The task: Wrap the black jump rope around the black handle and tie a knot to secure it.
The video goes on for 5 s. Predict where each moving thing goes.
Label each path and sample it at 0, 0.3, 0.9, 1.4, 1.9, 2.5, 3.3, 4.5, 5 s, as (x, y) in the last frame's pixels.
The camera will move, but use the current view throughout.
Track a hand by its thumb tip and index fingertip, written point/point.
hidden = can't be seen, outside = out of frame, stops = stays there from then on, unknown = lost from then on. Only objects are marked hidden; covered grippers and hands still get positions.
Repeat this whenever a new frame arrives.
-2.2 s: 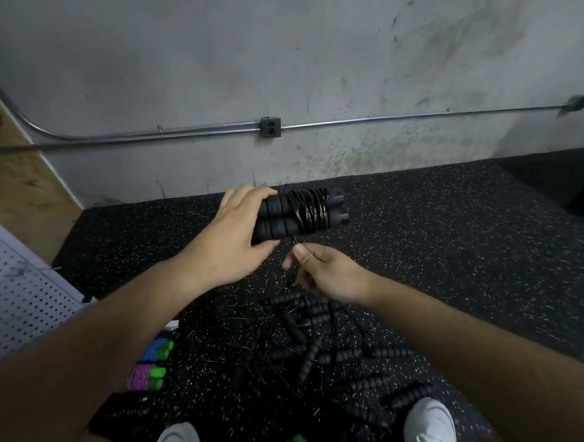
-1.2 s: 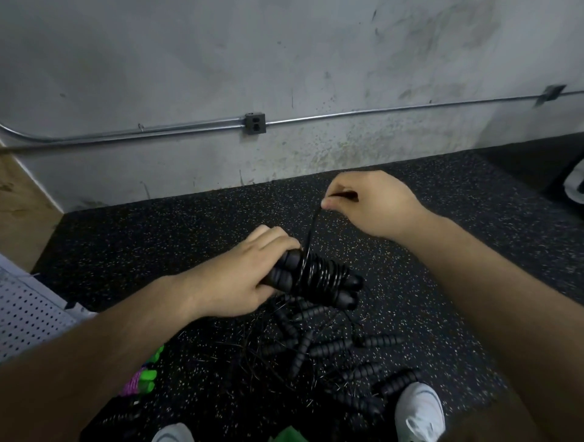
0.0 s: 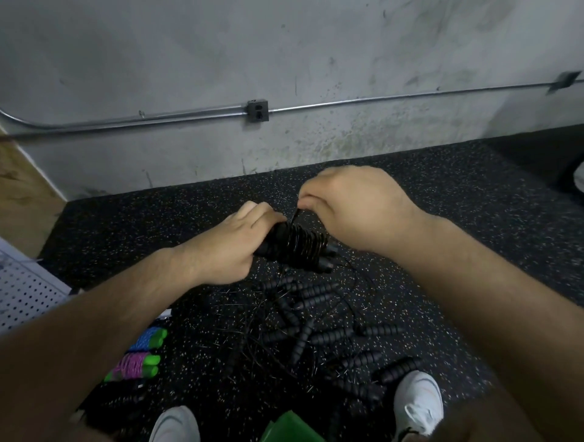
black jump rope with foam handles: (294, 246) (327, 233) (264, 166) (262, 166) (257, 157) (267, 159) (257, 157) (289, 224) (268, 206)
left hand: (245, 249)/(286, 217) (285, 257)/(307, 196) (263, 199)/(253, 149) (249, 189)/(259, 147) (237, 169)/(245, 128) (246, 171)/(257, 131) (241, 170)/(248, 126) (271, 203)/(285, 206) (225, 174)/(241, 180)
right hand: (303, 193)/(304, 201) (309, 197)/(311, 205) (269, 201)/(270, 202) (270, 202)/(272, 182) (292, 183)/(290, 184) (281, 206)/(283, 211) (271, 205)/(266, 192) (287, 185)/(290, 186) (271, 232)/(267, 174)

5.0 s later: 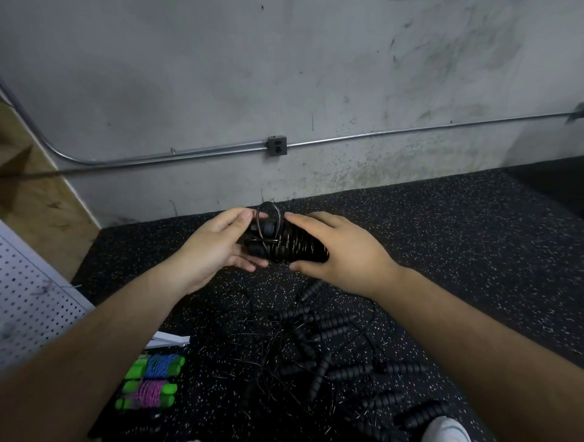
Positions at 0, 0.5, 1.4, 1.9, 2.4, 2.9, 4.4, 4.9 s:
black jump rope with foam handles: (287, 241) (223, 252) (106, 440) outside hidden hidden hidden hidden
black jump rope with foam handles: hidden hidden hidden hidden hidden (285, 377) (319, 321) (288, 314)
left hand: (249, 212)/(263, 216) (211, 271)/(222, 218) outside/(97, 419) outside (206, 403)/(204, 384) (275, 385)/(281, 358) (290, 249)/(301, 248) (280, 256)/(281, 250)
right hand: (290, 265)/(287, 211) (227, 272)/(224, 227) outside/(119, 423) outside (209, 400)/(209, 381) (290, 387)/(293, 372) (301, 272)/(288, 238) (291, 237)/(284, 231)

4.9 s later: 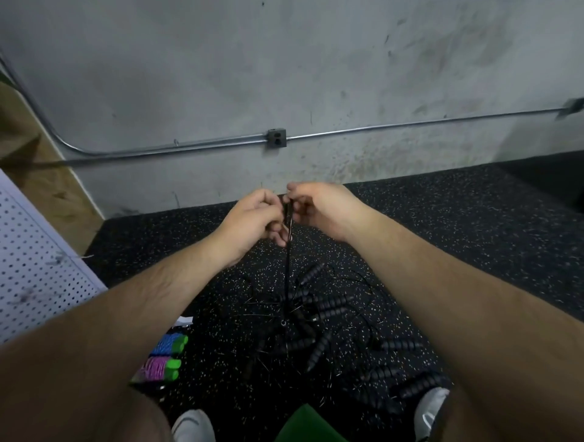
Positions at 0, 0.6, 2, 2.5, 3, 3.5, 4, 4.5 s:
black jump rope with foam handles: (288, 269) (348, 288) (318, 283) (314, 265) (289, 237) (299, 242) (293, 250) (286, 249)
left hand: (281, 216)/(282, 210) (292, 203)/(300, 207) (286, 223)/(310, 214) (291, 205)/(302, 222) (292, 190)/(295, 170) (298, 216)/(308, 226) (296, 164)/(313, 166) (295, 189)/(307, 200)
right hand: (291, 199)/(285, 194) (331, 204)/(321, 208) (310, 204)/(305, 206) (307, 229)/(297, 217) (285, 225)/(284, 222) (309, 172)/(306, 182) (282, 225)/(283, 231) (296, 193)/(295, 198)

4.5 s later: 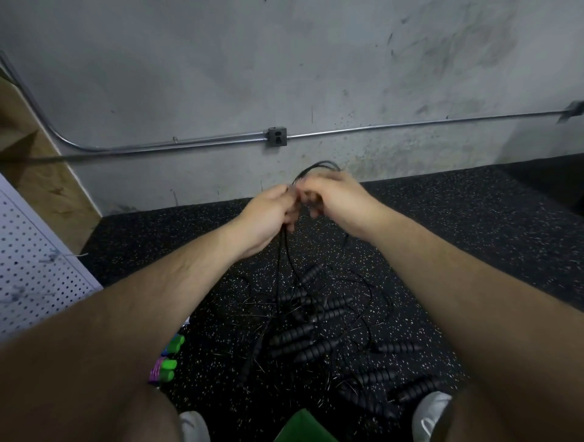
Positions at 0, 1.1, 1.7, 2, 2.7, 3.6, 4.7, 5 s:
black jump rope with foam handles: (286, 251) (294, 272) (299, 270) (296, 265) (311, 254) (298, 237) (284, 216) (281, 213)
left hand: (296, 189)/(307, 201) (295, 176)/(306, 176) (297, 211)/(305, 210) (298, 185)/(307, 183) (315, 224)/(320, 226) (276, 198)/(278, 210) (279, 232)/(269, 194) (286, 224)/(280, 182)
right hand: (296, 194)/(296, 198) (286, 235)/(287, 234) (303, 181)/(302, 187) (292, 225)/(297, 230) (314, 174)/(314, 189) (295, 259)/(309, 234) (300, 227)/(299, 195) (284, 228)/(291, 192)

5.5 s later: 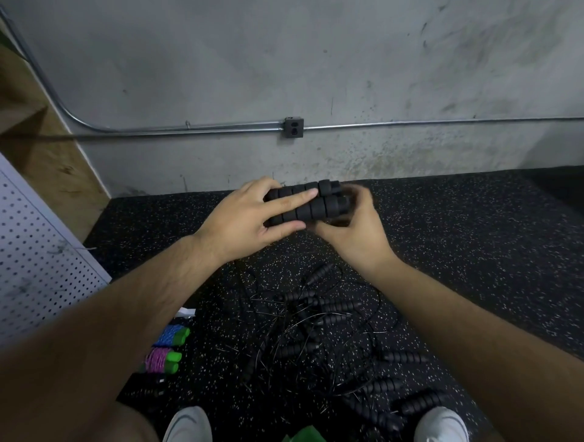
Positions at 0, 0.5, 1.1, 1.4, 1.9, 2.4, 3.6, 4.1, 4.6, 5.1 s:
black jump rope with foam handles: (301, 204) (301, 198) (288, 228) (295, 230) (290, 229) (319, 257) (299, 252) (324, 252) (302, 215) (306, 237)
left hand: (298, 223)/(311, 183) (298, 213)/(305, 174) (283, 245)/(304, 213) (288, 249)/(310, 219) (287, 246)/(284, 200) (319, 276)/(322, 227) (295, 269)/(303, 231) (320, 271)/(324, 222) (304, 236)/(295, 191) (303, 260)/(306, 216)
right hand: (306, 222)/(331, 189) (232, 254)/(227, 262) (333, 231)/(337, 253) (319, 230)/(339, 245) (337, 226)/(338, 228) (348, 211)/(343, 212) (337, 216)/(333, 220) (347, 234)/(338, 233) (312, 255)/(310, 274) (339, 231)/(343, 236)

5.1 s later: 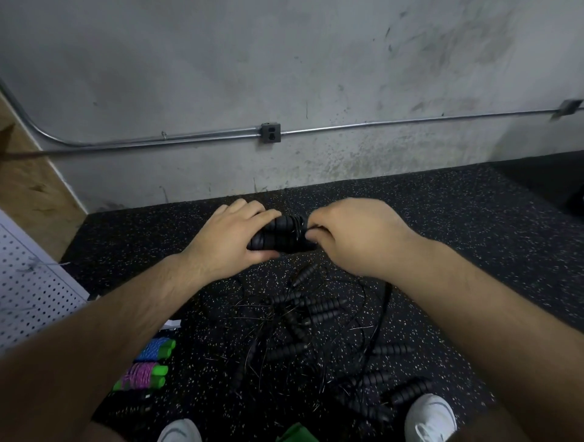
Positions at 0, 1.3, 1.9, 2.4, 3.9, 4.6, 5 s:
black jump rope with foam handles: (278, 234) (271, 209) (302, 258) (299, 224) (296, 222) (280, 234) (330, 272)
left hand: (278, 258)/(279, 215) (265, 232)/(265, 185) (288, 277)/(307, 232) (291, 248)/(288, 198) (288, 247)/(281, 199) (270, 254)/(278, 211) (310, 288)/(319, 239)
right hand: (307, 225)/(312, 230) (284, 257)/(293, 275) (317, 219)/(320, 221) (307, 241)/(306, 263) (293, 254)/(291, 275) (298, 227)/(309, 239) (329, 206)/(326, 212)

